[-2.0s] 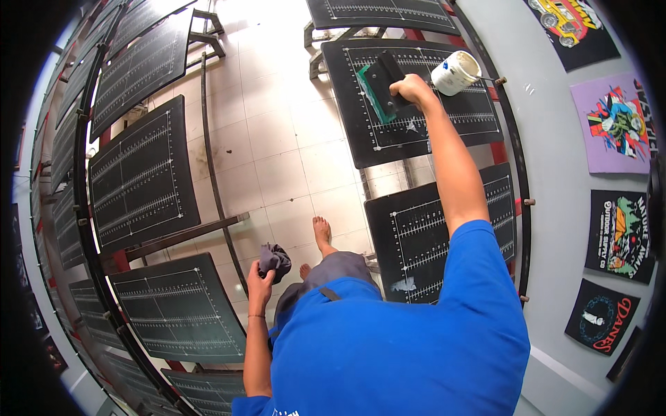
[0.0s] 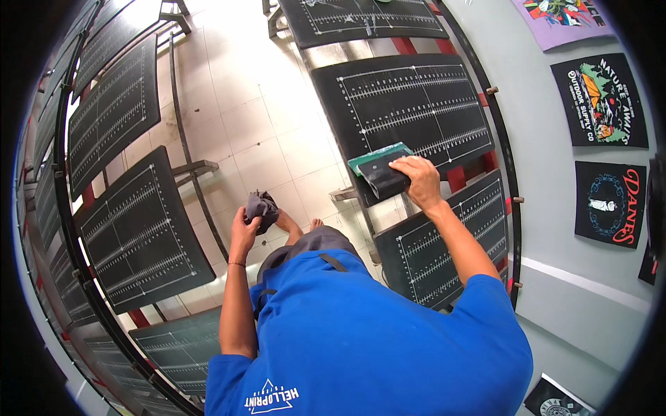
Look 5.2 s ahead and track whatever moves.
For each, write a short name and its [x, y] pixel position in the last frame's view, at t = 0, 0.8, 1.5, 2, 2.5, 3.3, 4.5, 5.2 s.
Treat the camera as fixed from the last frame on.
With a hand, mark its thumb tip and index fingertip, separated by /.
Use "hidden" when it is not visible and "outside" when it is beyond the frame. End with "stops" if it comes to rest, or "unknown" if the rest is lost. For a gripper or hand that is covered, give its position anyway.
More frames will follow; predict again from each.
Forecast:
black squeegee with green blade: [382, 172] [437, 180] outside outside [480, 130] [364, 172] [354, 83] [352, 116]
dark gray rag: [261, 210] [269, 222] [243, 129] [228, 113] [221, 112] [256, 83] [228, 83] [235, 62]
left hand: [257, 216]/[253, 209] [266, 228]/[261, 222] [237, 134]/[233, 127] [224, 115]/[224, 114] [218, 110]/[216, 107] [250, 81]/[251, 80] [223, 80]/[223, 79] [232, 60]/[233, 59]
right hand: [407, 174]/[395, 166] [450, 199]/[447, 189] [358, 6]/[360, 2] [369, 7]/outside [483, 143]/[488, 137] [340, 181]/[364, 179] [349, 100]/[365, 86] [329, 124]/[341, 127]

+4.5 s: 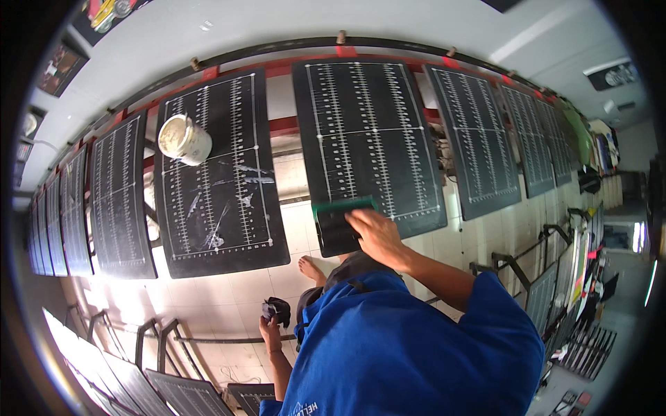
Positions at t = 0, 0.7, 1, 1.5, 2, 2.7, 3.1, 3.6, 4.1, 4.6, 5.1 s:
black squeegee with green blade: [343, 220] [373, 227] [365, 236] [456, 208] [513, 188] [527, 210] [525, 205] [485, 195] [269, 226] [174, 212] [229, 232]
dark gray rag: [277, 311] [255, 303] [269, 290] [298, 214] [318, 284] [447, 206] [427, 238] [302, 293] [247, 313] [133, 275] [122, 235]
left hand: [275, 316]/[272, 315] [254, 308]/[251, 305] [269, 297]/[263, 293] [303, 220]/[292, 208] [323, 279]/[314, 276] [459, 221]/[461, 207] [432, 250]/[435, 239] [302, 292]/[294, 289] [237, 319]/[231, 318] [123, 283]/[125, 286] [110, 244]/[104, 241]
right hand: [362, 230]/[350, 212] [376, 248]/[382, 237] [376, 256]/[383, 244] [458, 226]/[455, 218] [510, 204]/[508, 198] [522, 226]/[520, 220] [520, 221]/[518, 216] [483, 213]/[479, 204] [288, 242]/[282, 227] [185, 225]/[185, 214] [241, 242]/[253, 231]

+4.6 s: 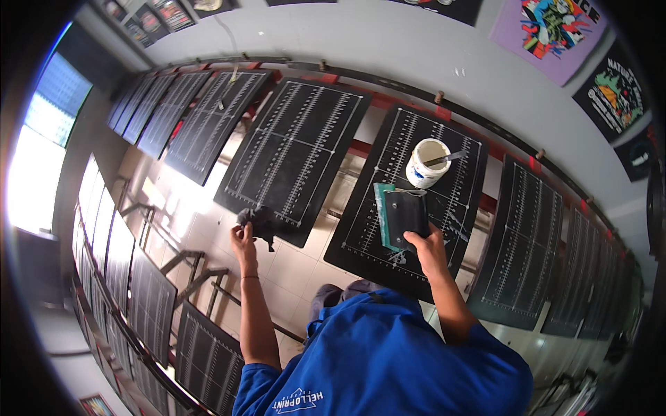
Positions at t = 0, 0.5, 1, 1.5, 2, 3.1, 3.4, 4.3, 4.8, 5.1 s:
black squeegee with green blade: [402, 216] [435, 258] [422, 284] [425, 290] [420, 287] stops
dark gray rag: [259, 223] [263, 177] [256, 173] stops
white plastic tub of glue: [428, 163] [428, 163] [428, 163] [429, 163] [428, 162] [425, 157] [387, 147] [352, 149] [331, 143] [313, 121]
long metal spatula: [444, 158] [444, 158] [444, 158] [444, 158] [443, 159] [461, 168] [455, 172] [386, 159] [379, 161] [420, 157]
left hand: [247, 224]/[243, 226] [247, 177]/[240, 169] [288, 173]/[287, 159] [411, 191]/[405, 157] [419, 194]/[411, 159] [412, 185]/[406, 148] [377, 178]/[368, 143] [346, 177]/[336, 139] [329, 170]/[319, 133] [316, 150]/[299, 123]
right hand: [408, 234]/[407, 223] [440, 273]/[445, 269] [429, 298]/[430, 296] [431, 305]/[426, 316] [468, 238]/[476, 237] [498, 182]/[487, 184] [478, 193]/[474, 191] [417, 187]/[418, 177] [418, 174]/[413, 174] [448, 180]/[444, 181]

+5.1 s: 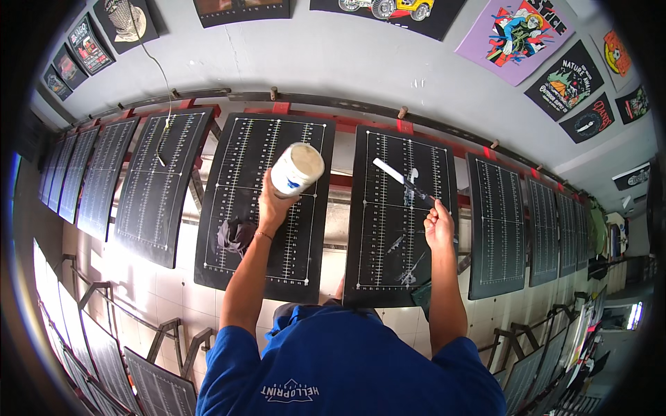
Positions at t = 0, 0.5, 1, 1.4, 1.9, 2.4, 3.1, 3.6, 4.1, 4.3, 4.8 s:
black squeegee with green blade: [421, 297] [421, 297] [421, 297] [421, 297] [421, 297] [443, 280] [402, 195] [399, 232] [388, 197] [398, 212] [386, 220]
dark gray rag: [235, 237] [235, 237] [235, 237] [235, 237] [244, 239] [243, 243] [253, 273] [255, 274] [237, 335] [261, 357] [271, 341]
white plastic tub of glue: [297, 170] [263, 149] [254, 160] stops
long metal spatula: [406, 182] [391, 229] [370, 181] [277, 143] [261, 153] [261, 153] hidden hidden hidden hidden hidden
left hand: [297, 197]/[270, 169] [274, 177]/[244, 157] [246, 193]/[228, 184] [230, 248]/[221, 240] [237, 245]/[229, 232] [230, 249]/[222, 237] [257, 290]/[242, 284] [258, 291]/[244, 287] [242, 344]/[233, 347] [262, 361]/[259, 363] [269, 347]/[264, 351]
right hand: [437, 199]/[432, 200] [389, 265]/[391, 255] [402, 213]/[399, 202] [286, 136]/[292, 134] [460, 290]/[467, 290] [443, 283]/[446, 281] [409, 213]/[412, 200] [410, 248]/[404, 232] [401, 212]/[397, 198] [418, 220]/[415, 206] [401, 235]/[396, 221]

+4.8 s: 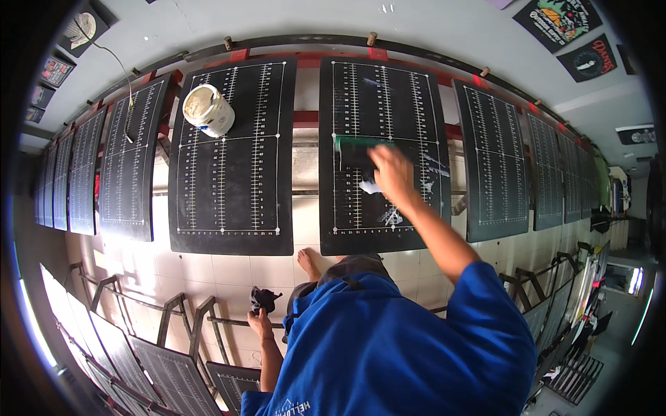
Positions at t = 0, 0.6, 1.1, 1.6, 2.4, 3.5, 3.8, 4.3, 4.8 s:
black squeegee with green blade: [361, 152] [380, 236] [410, 118] [394, 177] [378, 145] [380, 236] [355, 157] [363, 171] [344, 103]
dark gray rag: [263, 300] [253, 271] [257, 296] [277, 282] [270, 291] [266, 293] [268, 286] [258, 293] [210, 243]
left hand: [262, 307]/[258, 311] [252, 278]/[247, 278] [254, 300]/[249, 304] [273, 291]/[267, 293] [267, 298]/[264, 301] [263, 298]/[260, 301] [265, 296]/[260, 298] [254, 301]/[251, 305] [221, 250]/[208, 245]
right hand: [381, 168]/[374, 152] [390, 253]/[387, 235] [416, 138]/[416, 119] [411, 195]/[404, 172] [389, 175]/[388, 153] [403, 246]/[392, 233] [373, 177]/[363, 156] [382, 190]/[370, 167] [361, 117]/[352, 104]

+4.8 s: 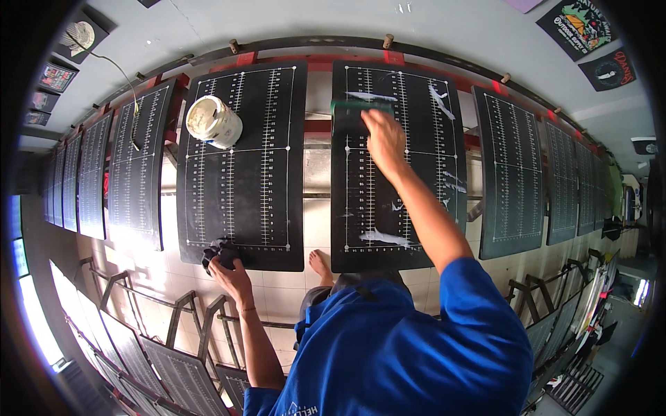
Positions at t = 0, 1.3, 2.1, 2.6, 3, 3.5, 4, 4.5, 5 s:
black squeegee with green blade: [359, 115] [362, 117] [376, 201] [385, 202] [386, 252] [366, 248] [373, 247] [453, 231] [445, 234]
dark gray rag: [221, 256] [223, 255] [223, 253] [222, 247] [220, 297] [317, 351] [338, 355] [338, 354] [363, 335]
left hand: [231, 261]/[218, 256] [235, 258]/[218, 256] [236, 253]/[219, 252] [234, 250]/[219, 245] [224, 310]/[213, 306] [326, 356]/[313, 360] [346, 356]/[337, 361] [346, 355]/[337, 360] [363, 341]/[356, 344]
right hand: [376, 129]/[367, 115] [382, 123]/[373, 108] [400, 212]/[387, 195] [403, 219]/[394, 202] [411, 250]/[393, 248] [387, 237]/[371, 240] [393, 228]/[380, 235] [468, 217]/[455, 222] [462, 227]/[450, 225]

